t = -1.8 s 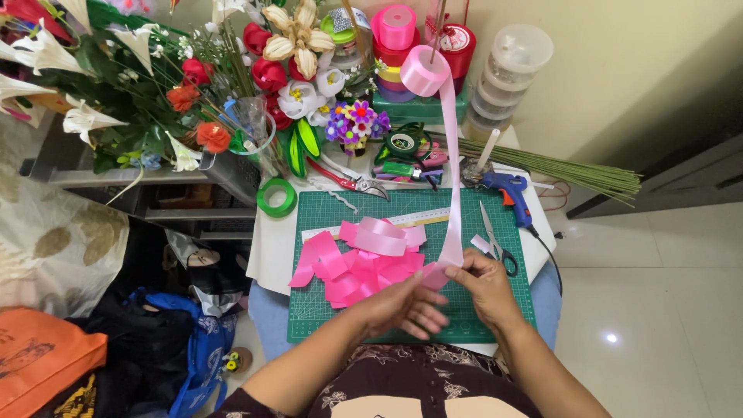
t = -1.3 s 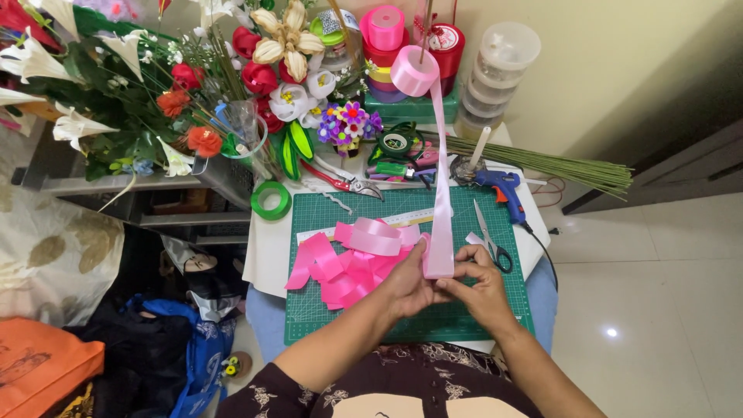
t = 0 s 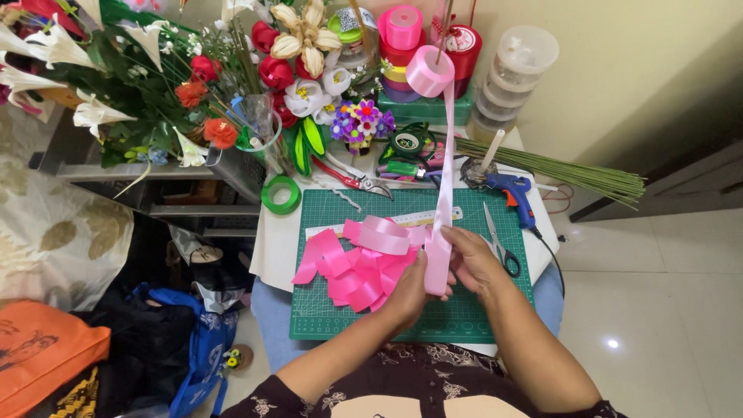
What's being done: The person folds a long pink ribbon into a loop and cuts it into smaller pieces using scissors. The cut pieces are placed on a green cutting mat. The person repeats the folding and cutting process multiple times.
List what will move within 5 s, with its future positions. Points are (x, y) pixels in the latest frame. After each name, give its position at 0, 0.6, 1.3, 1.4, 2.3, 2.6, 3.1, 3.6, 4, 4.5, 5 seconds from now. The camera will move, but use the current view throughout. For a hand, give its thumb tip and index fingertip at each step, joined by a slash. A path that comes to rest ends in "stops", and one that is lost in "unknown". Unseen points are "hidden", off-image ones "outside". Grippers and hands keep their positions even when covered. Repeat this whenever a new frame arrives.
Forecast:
light pink satin ribbon: (438, 258) (434, 257) (431, 258) (432, 258) (435, 252) (434, 250) (426, 247) (426, 250) (422, 260) (412, 255) (402, 260)
left hand: (420, 247)/(449, 267) (436, 265)/(444, 268) (432, 273)/(445, 269) (434, 272)/(446, 268) (430, 275)/(426, 265) (418, 271)/(418, 269) (415, 272)/(412, 275) (416, 276)/(409, 279) (425, 260)/(413, 230) (420, 263)/(416, 253) (414, 264)/(410, 251)
right hand: (440, 230)/(437, 233) (429, 227)/(433, 234) (425, 233)/(428, 235) (425, 232)/(429, 234) (439, 221)/(442, 221) (442, 218)/(446, 220) (438, 216)/(441, 216) (439, 218)/(439, 218) (423, 236)/(427, 238) (472, 252)/(481, 240) (509, 282)/(521, 272)

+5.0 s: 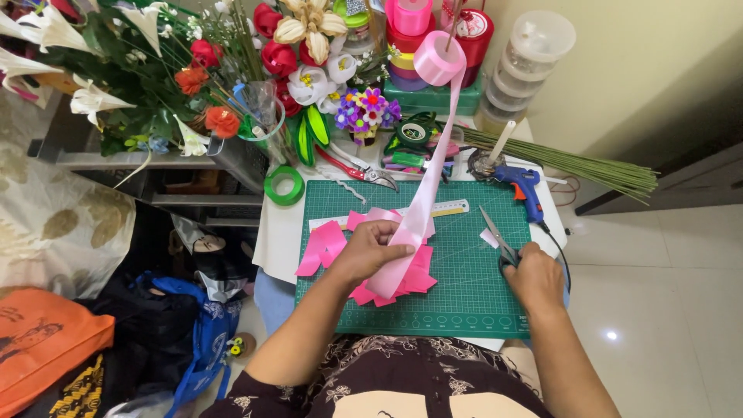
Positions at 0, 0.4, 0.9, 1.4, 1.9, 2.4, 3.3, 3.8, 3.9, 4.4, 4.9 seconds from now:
light pink satin ribbon: (404, 246) (389, 243) (392, 243) (381, 244) (383, 249) (379, 252) (377, 254) (376, 256) (376, 256) (375, 257) (381, 254)
black-handled scissors: (502, 242) (497, 244) (473, 251) (431, 263) (420, 259) (416, 256) (419, 255) (418, 254) (418, 254) (421, 255) (451, 256)
left hand: (415, 250)/(412, 237) (400, 251)/(395, 238) (401, 252)/(400, 238) (393, 249)/(390, 236) (396, 250)/(393, 238) (394, 248)/(392, 237) stops
right hand: (511, 270)/(523, 260) (516, 271)/(523, 265) (479, 279)/(476, 268) (454, 289)/(445, 280) (438, 279)/(434, 270) (436, 277)/(435, 269) (440, 277)/(440, 270) (435, 275)/(439, 267) (434, 276)/(439, 268) (437, 275)/(444, 269) (457, 268)/(459, 263)

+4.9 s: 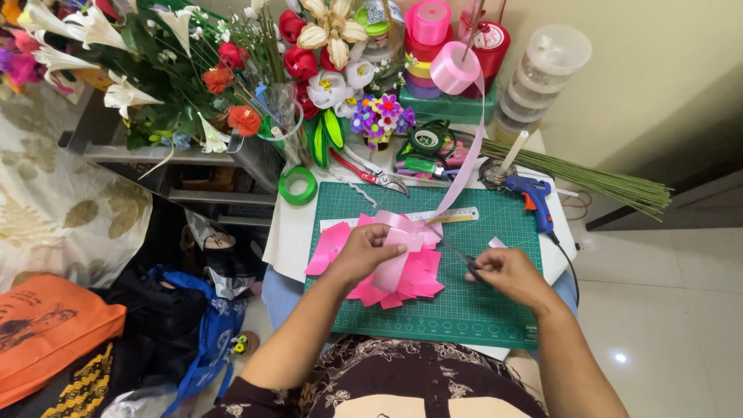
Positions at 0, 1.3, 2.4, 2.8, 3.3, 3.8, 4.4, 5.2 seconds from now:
light pink satin ribbon: (394, 258) (435, 232) (442, 250) (442, 251) (419, 230) (408, 221) (408, 217) (416, 220)
black-handled scissors: (467, 260) (510, 283) (510, 283) (510, 283) (498, 276) (505, 294) (481, 314) (477, 299)
left hand: (405, 250)/(402, 239) (422, 220)/(416, 215) (417, 249)/(410, 236) (415, 248)/(410, 243) (401, 246)/(411, 243) (394, 242)/(401, 244) (394, 240)/(403, 241) (400, 242)/(405, 244)
right hand: (468, 276)/(470, 271) (453, 245)/(459, 241) (471, 251)/(475, 245) (471, 247)/(473, 242) (506, 295)/(516, 289) (513, 312)/(514, 309) (476, 336)/(451, 329) (475, 313)/(439, 315)

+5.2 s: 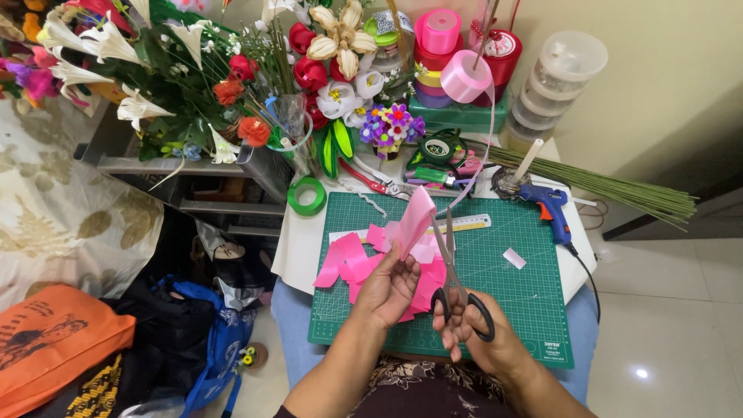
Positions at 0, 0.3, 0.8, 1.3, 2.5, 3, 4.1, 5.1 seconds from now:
light pink satin ribbon: (414, 222) (421, 232) (426, 240) (429, 241) (422, 245) (433, 253) (439, 259) (425, 248)
black-handled scissors: (453, 282) (460, 274) (469, 268) (474, 269) (471, 286) (479, 279) (478, 276) (489, 275)
left hand: (399, 244)/(404, 246) (398, 249)/(399, 247) (400, 253)/(397, 254) (397, 255)/(396, 254) (388, 257)/(386, 259) (400, 264)/(397, 264) (405, 270)/(401, 272) (396, 251)/(390, 251)
right hand: (468, 309)/(435, 313) (480, 303)/(442, 311) (501, 302)/(455, 313) (506, 301)/(460, 303) (489, 314)/(466, 325) (504, 310)/(468, 314) (500, 307)/(472, 310) (499, 288)/(499, 283)

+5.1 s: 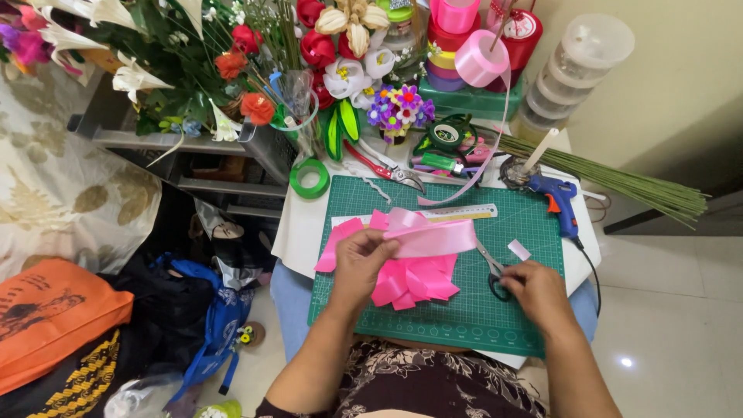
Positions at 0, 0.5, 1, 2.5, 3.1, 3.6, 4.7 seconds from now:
light pink satin ribbon: (432, 239) (445, 260) (446, 253) (410, 245) (415, 245) (426, 254) (432, 266)
black-handled scissors: (493, 267) (472, 229) (472, 229) (527, 272) (469, 299) (474, 291) (485, 291)
left hand: (401, 241)/(396, 241) (427, 259)/(429, 260) (443, 254)/(441, 243) (402, 238)/(413, 238) (411, 240)/(412, 242) (422, 255)/(414, 255) (427, 266)/(426, 265)
right hand: (503, 281)/(502, 276) (453, 264)/(451, 246) (450, 257)/(454, 262) (509, 311)/(501, 294) (495, 336)/(455, 335) (501, 322)/(458, 329) (519, 319)/(473, 334)

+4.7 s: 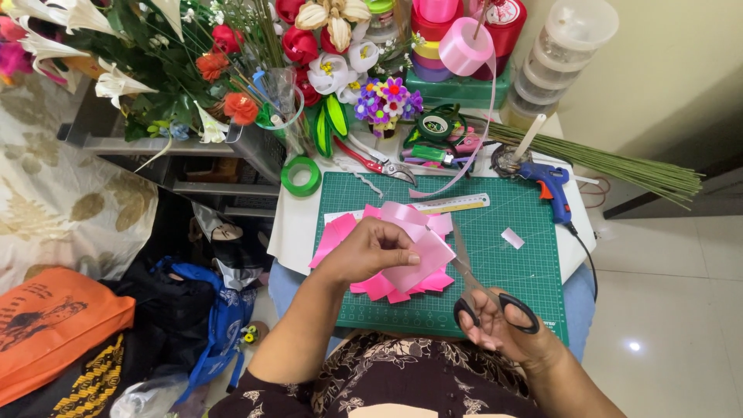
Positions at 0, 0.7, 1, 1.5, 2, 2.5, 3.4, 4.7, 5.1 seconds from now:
light pink satin ribbon: (423, 260) (422, 265) (421, 266) (423, 270) (425, 274) (431, 282) (415, 244) (348, 165) (345, 162)
black-handled scissors: (474, 283) (475, 294) (472, 295) (468, 291) (465, 291) (463, 288) (497, 256) (492, 261) (513, 265)
left hand: (417, 260)/(417, 258) (416, 266)/(414, 264) (414, 267)/(414, 264) (415, 271)/(413, 269) (420, 274)/(417, 274) (426, 284)/(420, 283) (411, 233)/(418, 235) (341, 172)/(339, 162) (339, 173)/(334, 168)
right hand: (510, 310)/(465, 326) (504, 321)/(478, 335) (502, 324)/(478, 338) (498, 321)/(476, 335) (492, 323)/(474, 336) (491, 323)/(471, 335) (511, 283)/(522, 272) (502, 279)/(508, 274) (420, 229)/(420, 211)

